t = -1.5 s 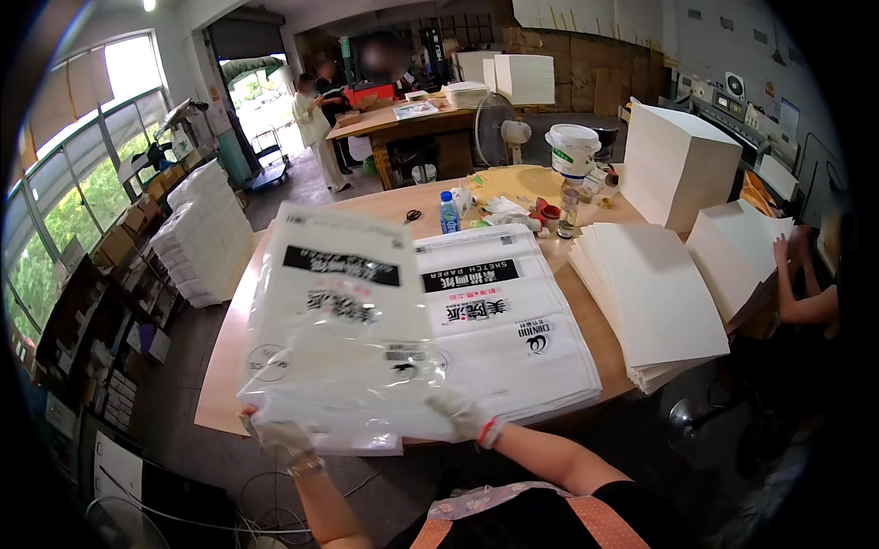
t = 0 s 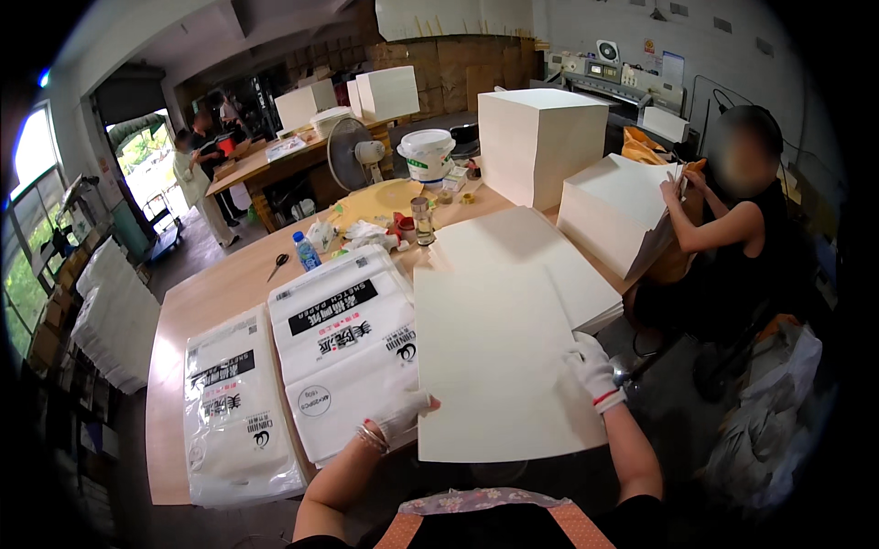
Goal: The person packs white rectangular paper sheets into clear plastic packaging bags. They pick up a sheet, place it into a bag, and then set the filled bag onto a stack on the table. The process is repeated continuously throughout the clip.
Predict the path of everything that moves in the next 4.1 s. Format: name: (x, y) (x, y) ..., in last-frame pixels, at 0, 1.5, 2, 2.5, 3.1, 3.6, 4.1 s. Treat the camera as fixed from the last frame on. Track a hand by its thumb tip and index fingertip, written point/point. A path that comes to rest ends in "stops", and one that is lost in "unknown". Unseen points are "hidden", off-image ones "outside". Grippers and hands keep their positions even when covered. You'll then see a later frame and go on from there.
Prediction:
white paper sheets: (501, 364) (462, 424) (449, 441) (383, 408) (372, 390) (202, 395) hidden
clear printed plastic bag: (346, 350) (322, 347) (374, 336) (376, 369) (376, 387) (209, 394) (228, 406)
left hand: (442, 402)/(453, 385) (415, 335)/(417, 318) (435, 406)/(435, 389) (328, 476)/(334, 461) (348, 485)/(349, 483) (176, 475)/(176, 469) (331, 436)/(320, 415)
right hand: (561, 366)/(556, 365) (503, 470)/(517, 457) (482, 351)/(482, 333) (500, 439)/(485, 409) (512, 416)/(506, 410) (302, 460)/(303, 459) (414, 424)/(411, 411)

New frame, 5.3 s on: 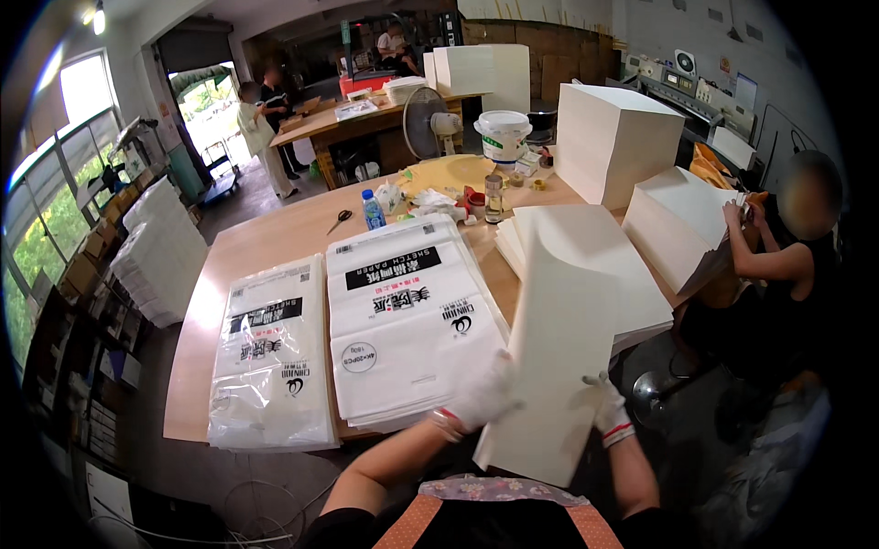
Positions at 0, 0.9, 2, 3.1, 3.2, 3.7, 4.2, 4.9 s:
white paper sheets: (552, 360) (493, 402) (473, 397) (376, 329) (296, 321) hidden hidden hidden
clear printed plastic bag: (409, 316) (416, 310) (445, 320) (368, 330) (292, 321) (272, 349) stops
white paper sheets: hidden (588, 273) (588, 273) (588, 273) (588, 273) (588, 273) (588, 268) (543, 354)
left hand: (517, 401)/(516, 370) (428, 307)/(432, 309) (403, 392)/(416, 388) (287, 421)/(299, 421) (218, 410)/(218, 405) (278, 386)/(257, 376) (416, 407)/(414, 390) (478, 363)/(485, 355)
right hand: (605, 378)/(592, 377) (523, 458)/(534, 450) (539, 349)/(540, 327) (463, 388)/(455, 384) (391, 389)/(386, 385) (393, 411)/(388, 407) (562, 345)/(575, 311) (591, 372)/(588, 362)

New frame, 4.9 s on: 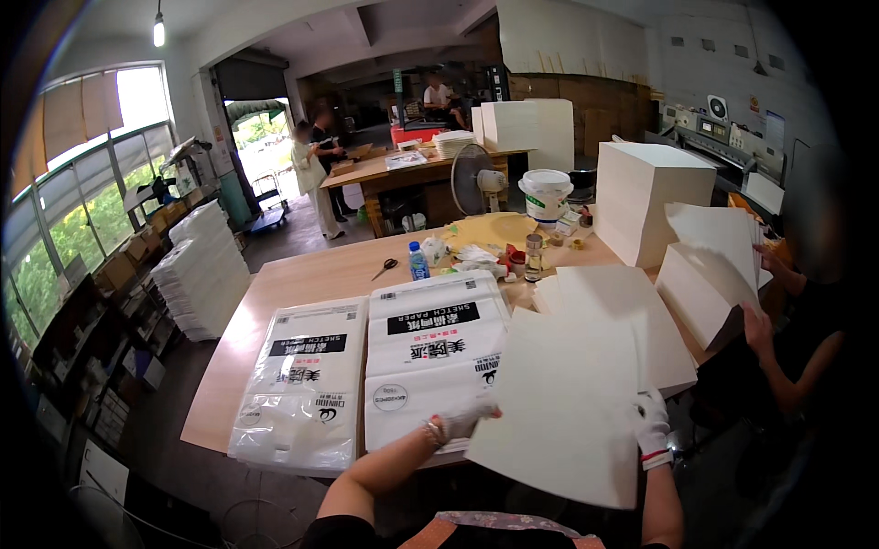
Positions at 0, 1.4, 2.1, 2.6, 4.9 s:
white paper sheets: (566, 405) (504, 453) (484, 442) (530, 427) (343, 356)
clear printed plastic bag: (433, 357) (444, 356) (459, 359) (474, 334) (349, 359)
left hand: (503, 411)/(511, 404) (464, 369)/(467, 371) (468, 325)/(473, 319) (549, 391)/(559, 381) (256, 425)/(263, 422)
right hand: (612, 424)/(609, 415) (539, 505)/(556, 501) (540, 512)/(554, 506) (533, 414)/(544, 394) (430, 433)/(425, 427)

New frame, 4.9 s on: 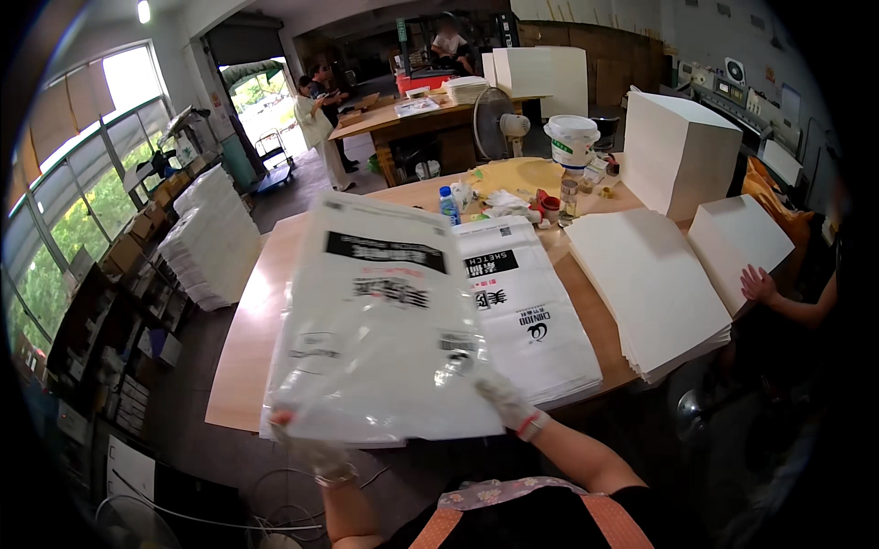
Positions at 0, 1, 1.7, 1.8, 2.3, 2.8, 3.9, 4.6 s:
clear printed plastic bag: (385, 323) (334, 348) stops
white paper sheets: (648, 284) (652, 281) (636, 358) (628, 366) (622, 369) (570, 384) (542, 423) (515, 359)
clear printed plastic bag: (522, 309) (522, 309) (522, 309) (522, 309) (522, 309) (470, 317) (515, 334) (516, 359)
left hand: (291, 413)/(299, 409) (489, 401)/(483, 379) (565, 377)/(572, 374) (551, 382)/(556, 379) (543, 405)/(542, 388) (492, 341)/(489, 343) (506, 417)/(507, 400) (439, 468)/(444, 465)
right hand: (476, 396)/(469, 390) (631, 374)/(643, 336) (656, 367)/(648, 369) (662, 372)/(652, 374) (624, 400)/(623, 392) (604, 450)/(612, 440) (616, 371)/(618, 366) (610, 441)/(605, 434)

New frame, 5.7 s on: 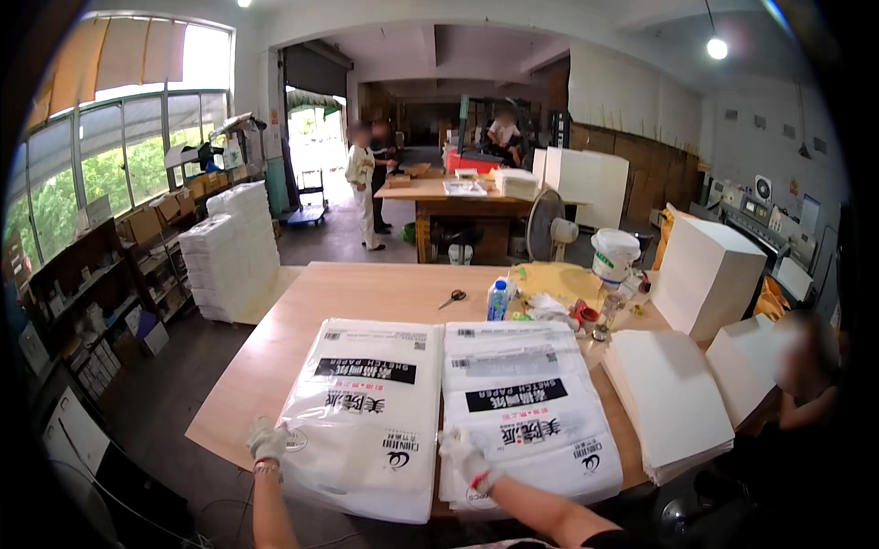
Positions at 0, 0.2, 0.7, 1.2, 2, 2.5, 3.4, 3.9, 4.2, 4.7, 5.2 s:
white paper sheets: (669, 394) (669, 394) (669, 394) (669, 394) (684, 392) (631, 470) (635, 477) (579, 501) (604, 481) (563, 490) (540, 493)
clear printed plastic bag: (529, 419) (529, 419) (529, 419) (529, 419) (529, 419) (529, 419) (548, 419) (588, 410) (573, 412) (577, 398) (560, 406)
left hand: (282, 427)/(269, 421) (295, 423)/(283, 422) (288, 420)/(273, 411) (498, 459)/(501, 441) (585, 437)/(579, 413) (598, 484)/(600, 474) (555, 459)/(549, 463) (597, 360)/(596, 356) (585, 386)/(587, 381) (592, 455)/(599, 438) (474, 467)/(476, 457)
right hand: (439, 441)/(440, 443) (419, 430)/(425, 427) (443, 451)/(441, 439) (648, 471)/(671, 435) (669, 437)/(667, 433) (687, 484)/(677, 485) (647, 544)/(649, 533) outside outside (627, 426)/(630, 417) (612, 474)/(613, 454)

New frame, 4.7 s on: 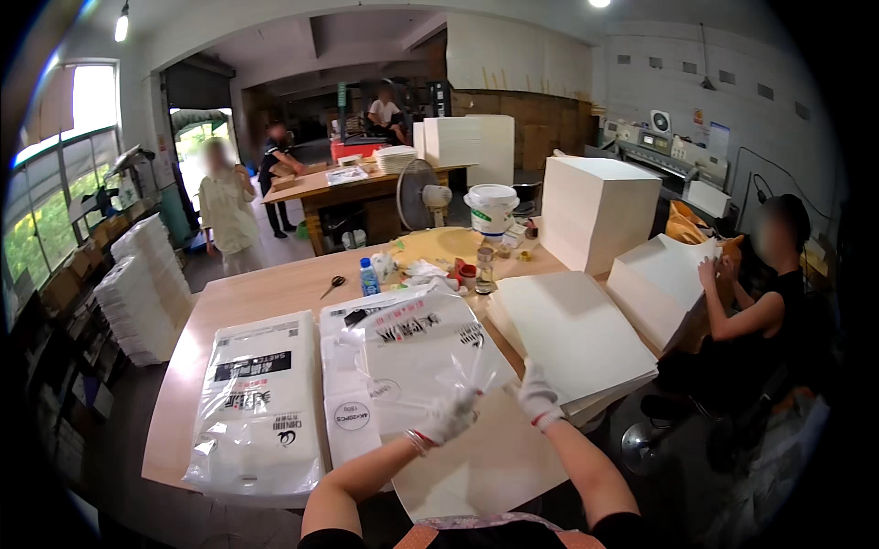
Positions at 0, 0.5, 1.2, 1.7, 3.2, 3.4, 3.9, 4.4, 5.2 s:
white paper sheets: (474, 446) (446, 454) (437, 419) (245, 384) hidden hidden hidden hidden hidden
clear printed plastic bag: (426, 357) (418, 368) (436, 419) (245, 384) (254, 409) stops
white paper sheets: (574, 332) (574, 332) (574, 332) (574, 332) (545, 407) (540, 412) (548, 409) (462, 457) (471, 462)
clear printed plastic bag: (346, 391) (346, 391) (346, 391) (346, 391) (346, 391) (346, 391) (404, 382) (384, 367) (418, 374)
left hand: (468, 409)/(469, 392) (360, 444)/(360, 434) (379, 512)/(382, 514) (177, 462)/(181, 452) (477, 433)/(487, 417) (498, 455)/(497, 426) (418, 435)/(409, 429) (406, 345)/(405, 345) (490, 441)/(488, 421)
right hand: (509, 372)/(511, 361) (512, 422)/(507, 401) (555, 466)/(551, 460) (341, 468)/(333, 461) (575, 428)/(571, 421) (583, 425)/(568, 426) (567, 451)/(563, 446) (518, 506)/(529, 502) (521, 419)/(520, 406)

